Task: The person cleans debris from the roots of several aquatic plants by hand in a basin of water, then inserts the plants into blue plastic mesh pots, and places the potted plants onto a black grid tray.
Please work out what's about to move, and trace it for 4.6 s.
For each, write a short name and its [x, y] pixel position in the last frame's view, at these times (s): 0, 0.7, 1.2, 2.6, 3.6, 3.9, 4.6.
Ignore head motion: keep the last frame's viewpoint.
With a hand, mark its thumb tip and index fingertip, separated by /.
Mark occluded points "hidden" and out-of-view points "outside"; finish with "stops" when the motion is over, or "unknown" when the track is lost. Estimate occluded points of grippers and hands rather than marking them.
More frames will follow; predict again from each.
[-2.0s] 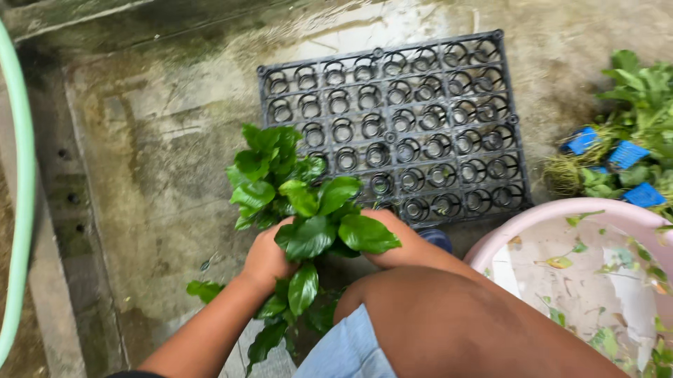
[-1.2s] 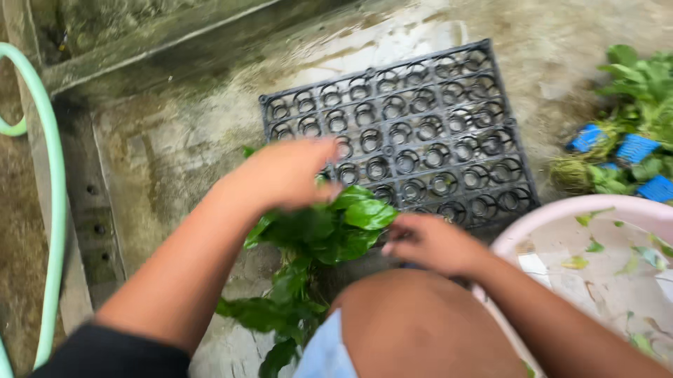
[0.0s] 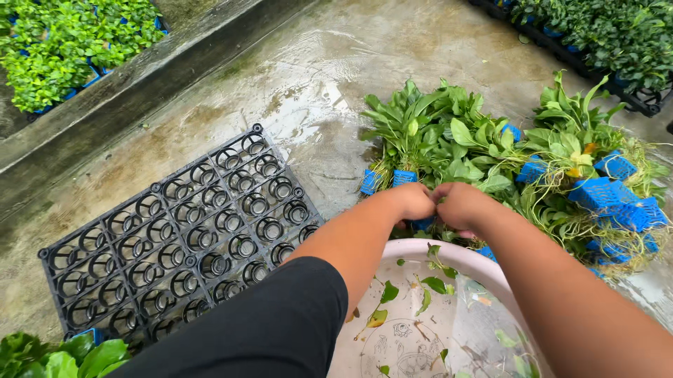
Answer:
long-stemmed light green plant in blue mesh pot: [447, 184] [526, 233] outside outside hidden outside hidden
left hand: [434, 203]/[429, 209] [509, 288]/[493, 269] unknown
right hand: [435, 207]/[427, 209] [565, 300]/[555, 271] outside outside unknown

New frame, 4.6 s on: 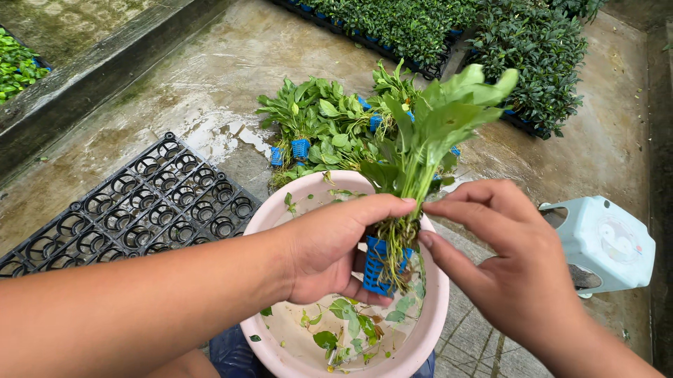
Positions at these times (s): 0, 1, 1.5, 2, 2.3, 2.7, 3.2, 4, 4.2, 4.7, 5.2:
long-stemmed light green plant in blue mesh pot: [415, 184] [420, 199] [392, 167] [381, 167] [406, 197] [402, 204] [402, 202] [379, 176] [384, 187] [388, 196] [390, 199]
left hand: [410, 204]/[415, 229] [417, 217]/[419, 240] [392, 185]/[395, 214] [400, 192]/[397, 212] [403, 218]/[408, 236] [403, 216]/[409, 248] [408, 218]/[415, 249] [405, 197]/[404, 224] [399, 199]/[406, 233] [406, 207]/[421, 244] [405, 206]/[421, 250]
right hand: [424, 238]/[423, 209] [424, 242]/[425, 242] [413, 251]/[412, 253] [420, 257]/[418, 251] [429, 236]/[424, 217] [416, 248]/[410, 216] [414, 255]/[414, 250] [417, 256]/[409, 239] [407, 258]/[401, 235] [404, 254]/[402, 240] [411, 265]/[402, 242]

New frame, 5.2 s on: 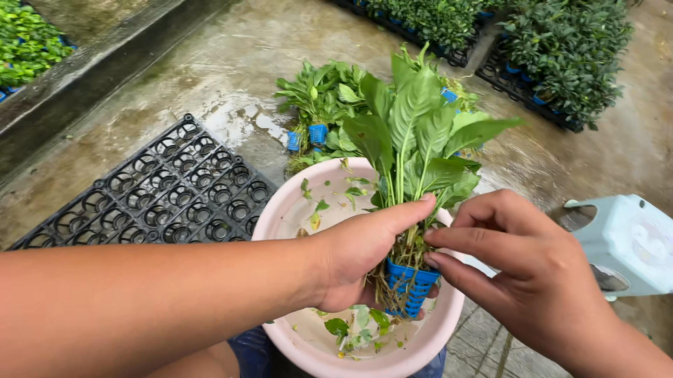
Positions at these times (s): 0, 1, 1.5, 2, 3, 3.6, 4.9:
long-stemmed light green plant in blue mesh pot: [412, 189] [421, 202] [427, 221] [429, 238] [400, 189] [414, 187] [416, 187]
left hand: [428, 196]/[442, 243] [439, 200]/[451, 245] [446, 233]/[452, 266] [452, 250]/[438, 301] [413, 187]/[432, 226] [432, 205]/[445, 220] [409, 216]/[418, 232]
right hand: [433, 259]/[424, 234] [444, 250]/[441, 227] [431, 274]/[422, 265] [435, 298]/[426, 289] [444, 263]/[439, 252] [432, 259]/[424, 239] [437, 242]/[419, 229]

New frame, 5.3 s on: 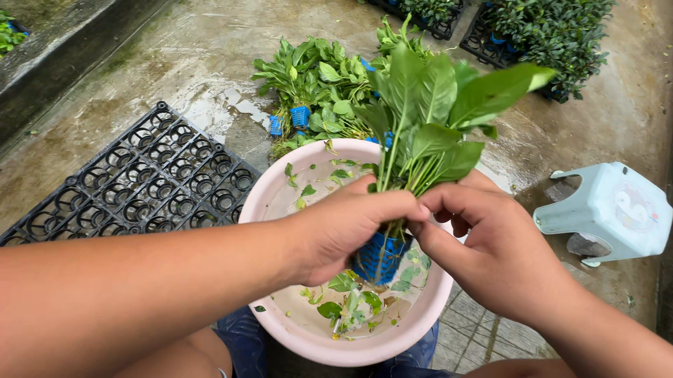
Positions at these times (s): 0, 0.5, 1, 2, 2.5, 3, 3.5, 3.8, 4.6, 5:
long-stemmed light green plant in blue mesh pot: [408, 168] [397, 151] [395, 161] [401, 172] [400, 161] [398, 160] [401, 158] [389, 155] [385, 152] [368, 145]
left hand: [421, 209]/[410, 196] [403, 183]/[406, 194] [406, 193]/[407, 192] [417, 209]/[417, 220] [411, 191]/[412, 198] [403, 182]/[414, 200] [418, 194]/[427, 186] [406, 182]/[419, 190] [405, 178]/[407, 186] [384, 177]/[384, 178]
right hand: [415, 224]/[405, 219] [409, 237]/[402, 214] [411, 237]/[406, 235] [420, 226]/[422, 210] [420, 233]/[417, 236] [423, 223]/[420, 217] [416, 212]/[419, 222] [417, 215]/[418, 221] [421, 221]/[422, 232] [394, 250]/[400, 264]

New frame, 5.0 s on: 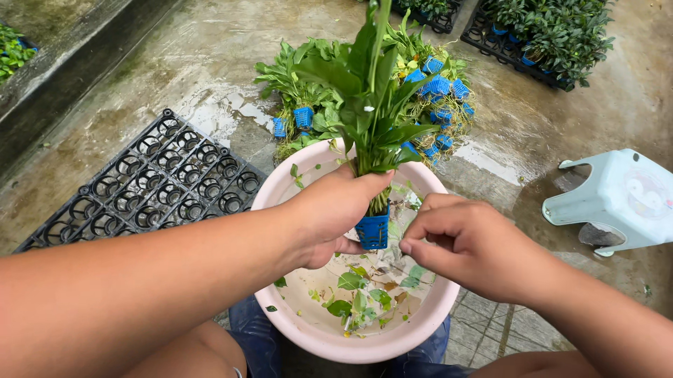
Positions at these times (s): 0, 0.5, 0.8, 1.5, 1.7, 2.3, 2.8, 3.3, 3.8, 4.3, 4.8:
long-stemmed light green plant in blue mesh pot: [373, 142] [368, 141] [388, 157] [388, 152] [360, 139] [411, 207] [406, 202] [405, 203] [416, 194] [416, 194] [390, 165]
left hand: [390, 172]/[390, 174] [384, 170]/[388, 173] [408, 186]/[415, 190] [410, 180]/[404, 181] [384, 172]/[376, 177] [391, 256]/[388, 223] [408, 245]/[389, 221] [418, 256]/[398, 222] [411, 249]/[397, 213] [423, 239]/[399, 205] [400, 221]/[368, 176]
right hand: [402, 244]/[410, 259] [409, 232]/[411, 231] [408, 214]/[404, 213] [408, 206]/[409, 217] [409, 202]/[412, 210] [439, 245]/[457, 247] [438, 243]/[434, 241] [418, 229]/[421, 212] [427, 224]/[422, 220] [432, 219]/[430, 218] [428, 246]/[430, 249]

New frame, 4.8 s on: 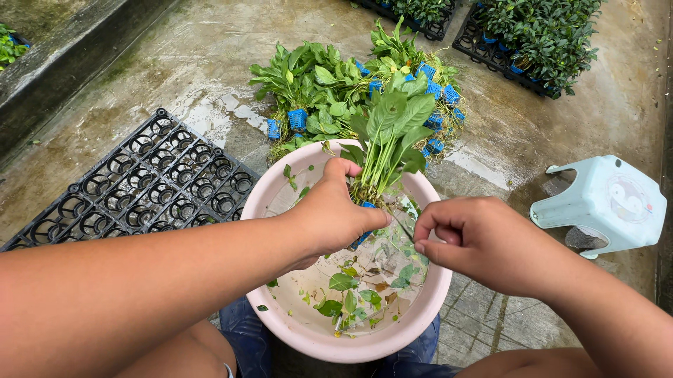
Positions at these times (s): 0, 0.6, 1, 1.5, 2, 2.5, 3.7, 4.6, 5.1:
long-stemmed light green plant in blue mesh pot: [381, 166] [396, 159] [402, 162] [406, 168] [370, 146] [401, 188] [408, 224] stops
left hand: [389, 220]/[359, 177] [396, 220]/[372, 177] [413, 223]/[381, 178] [403, 201]/[384, 180] [367, 183]/[350, 154] [379, 219]/[358, 158] [391, 253]/[398, 172] [400, 257]/[413, 178] [403, 254]/[411, 176]
right hand: [416, 245]/[418, 248] [419, 203]/[415, 177] [408, 210]/[404, 194] [412, 212]/[409, 210] [407, 241]/[404, 241] [419, 258]/[431, 252] [422, 233]/[423, 237] [419, 231]/[426, 229] [415, 234]/[414, 232]

